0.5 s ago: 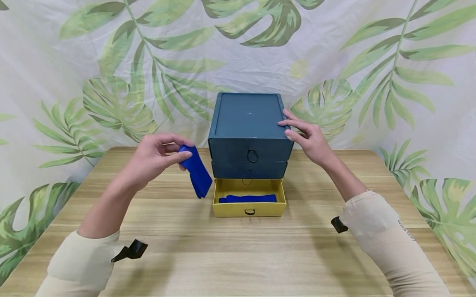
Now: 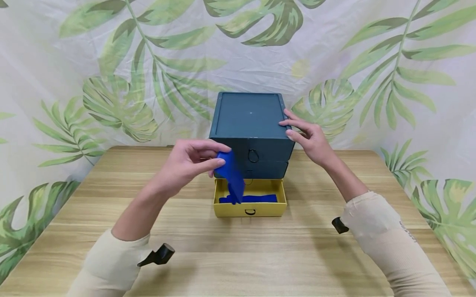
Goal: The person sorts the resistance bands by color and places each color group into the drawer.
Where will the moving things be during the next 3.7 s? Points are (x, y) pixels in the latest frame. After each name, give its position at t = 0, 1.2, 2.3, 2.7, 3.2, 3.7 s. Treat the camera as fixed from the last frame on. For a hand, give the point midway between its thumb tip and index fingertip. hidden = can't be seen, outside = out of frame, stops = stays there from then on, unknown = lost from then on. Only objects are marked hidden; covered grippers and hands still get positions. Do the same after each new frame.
blue resistance band: (232, 176) (271, 182) (259, 196) (251, 194) stops
left hand: (218, 158) (267, 162) (248, 190) (233, 192) (225, 192) (233, 198)

